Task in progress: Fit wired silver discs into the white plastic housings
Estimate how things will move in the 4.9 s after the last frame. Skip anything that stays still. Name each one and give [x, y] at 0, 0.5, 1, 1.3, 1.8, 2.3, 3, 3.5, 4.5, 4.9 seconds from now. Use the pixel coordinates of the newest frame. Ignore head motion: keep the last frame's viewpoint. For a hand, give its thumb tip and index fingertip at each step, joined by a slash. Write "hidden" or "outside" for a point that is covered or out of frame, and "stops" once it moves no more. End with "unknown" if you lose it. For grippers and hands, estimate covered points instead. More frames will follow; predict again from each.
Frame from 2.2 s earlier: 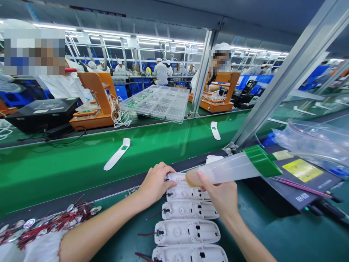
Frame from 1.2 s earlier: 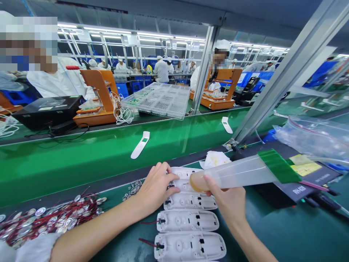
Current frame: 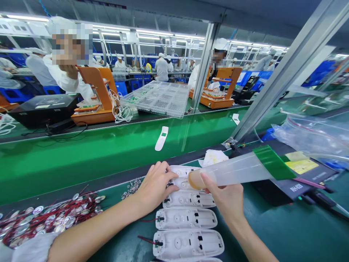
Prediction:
translucent glue tube with green end: [241, 170] [242, 168] [266, 184] [249, 186] [244, 182] [246, 184] [248, 183] [249, 188] [252, 198] [254, 201]
left hand: [175, 187]/[178, 177] [175, 188]/[178, 177] [175, 203]/[178, 186] [173, 205]/[176, 191] [173, 205]/[177, 192] [172, 205]/[177, 192] [172, 204]/[177, 192] [169, 225]/[172, 202] [167, 225]/[171, 209] [167, 224]/[172, 209]
right hand: [203, 172]/[208, 187] [205, 173]/[210, 189] [216, 184]/[217, 192] [204, 187]/[209, 196] [203, 187]/[208, 199] [202, 186]/[207, 195] [204, 187]/[212, 202] unknown

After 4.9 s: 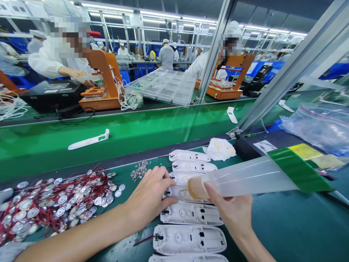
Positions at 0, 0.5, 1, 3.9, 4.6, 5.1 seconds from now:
translucent glue tube with green end: [256, 178] [252, 175] [273, 201] [273, 242] [275, 243] [277, 251]
left hand: [172, 199]/[176, 186] [172, 198]/[177, 186] [171, 221]/[176, 203] [163, 244]/[170, 229] stops
right hand: [206, 180]/[209, 183] [208, 180]/[212, 188] [217, 198]/[217, 194] [212, 235]/[221, 219] [216, 232]/[222, 215] [218, 238]/[224, 225]

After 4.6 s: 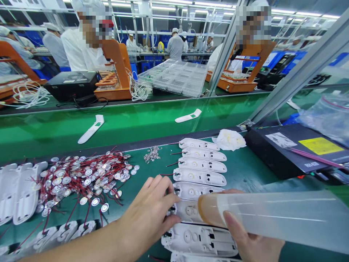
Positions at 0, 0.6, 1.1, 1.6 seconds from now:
translucent glue tube with green end: [281, 217] [284, 218] [299, 237] [296, 255]
left hand: [174, 213]/[181, 203] [174, 213]/[182, 203] [174, 236]/[183, 214] [172, 245]/[180, 229]
right hand: [225, 206]/[229, 196] [229, 206]/[233, 201] [270, 223]/[256, 206] [231, 237]/[230, 222]

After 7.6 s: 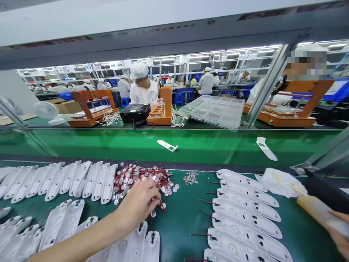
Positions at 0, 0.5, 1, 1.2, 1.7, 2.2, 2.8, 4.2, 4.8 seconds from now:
silver disc with red wires: hidden hidden hidden [169, 207] [216, 188] [243, 177] [238, 177] hidden hidden
silver disc with red wires: hidden hidden hidden hidden hidden hidden hidden [196, 197] [245, 192]
left hand: [156, 199]/[160, 203] [151, 186]/[153, 191] [145, 185]/[148, 188] [166, 200]/[168, 205] [154, 203]/[165, 203] [160, 195]/[159, 202] [165, 193]/[166, 195] [198, 193]/[194, 193] [165, 211]/[165, 217]

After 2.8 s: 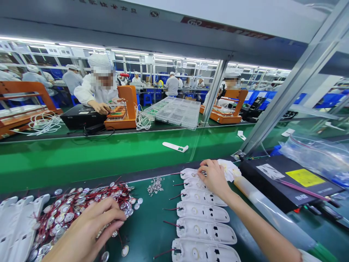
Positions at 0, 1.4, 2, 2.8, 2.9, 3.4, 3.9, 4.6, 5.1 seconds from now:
silver disc with red wires: hidden [154, 217] [203, 188] [199, 184] [197, 185] hidden hidden hidden hidden
silver disc with red wires: hidden hidden hidden [137, 206] [139, 205] [159, 222] [209, 192] [197, 197] [197, 197]
silver disc with red wires: hidden hidden hidden hidden hidden hidden hidden [131, 209] [163, 230]
left hand: [121, 220]/[124, 221] [156, 212]/[153, 213] [124, 240]/[123, 249] [133, 212]/[140, 214] [135, 209]/[140, 211] [161, 219]/[159, 219] [118, 232]/[121, 238] [128, 208]/[133, 209] [165, 230]/[163, 223]
right hand: [200, 172]/[199, 174] [159, 225]/[158, 203] [206, 184]/[205, 189] [202, 182]/[199, 184] [201, 182]/[198, 187] [170, 230]/[167, 215] [212, 191]/[212, 195] [202, 194]/[199, 195] [176, 240]/[178, 209]

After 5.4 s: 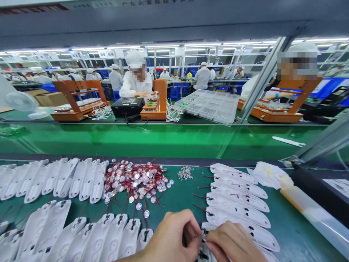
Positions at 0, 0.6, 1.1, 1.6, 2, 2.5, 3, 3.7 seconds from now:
silver disc with red wires: [203, 237] [228, 204] [230, 204] hidden hidden hidden hidden [228, 221]
silver disc with red wires: hidden hidden [157, 191] [179, 208] [181, 199] [173, 186] [221, 215] [239, 229]
silver disc with red wires: hidden hidden hidden [174, 222] [179, 222] [183, 221] [187, 221] hidden
left hand: [197, 240]/[199, 236] [152, 193]/[154, 199] [150, 192]/[156, 196] [177, 203]/[179, 207] [182, 198]/[182, 198] [175, 185]/[172, 184] [176, 223]/[183, 219] [181, 205]/[189, 209]

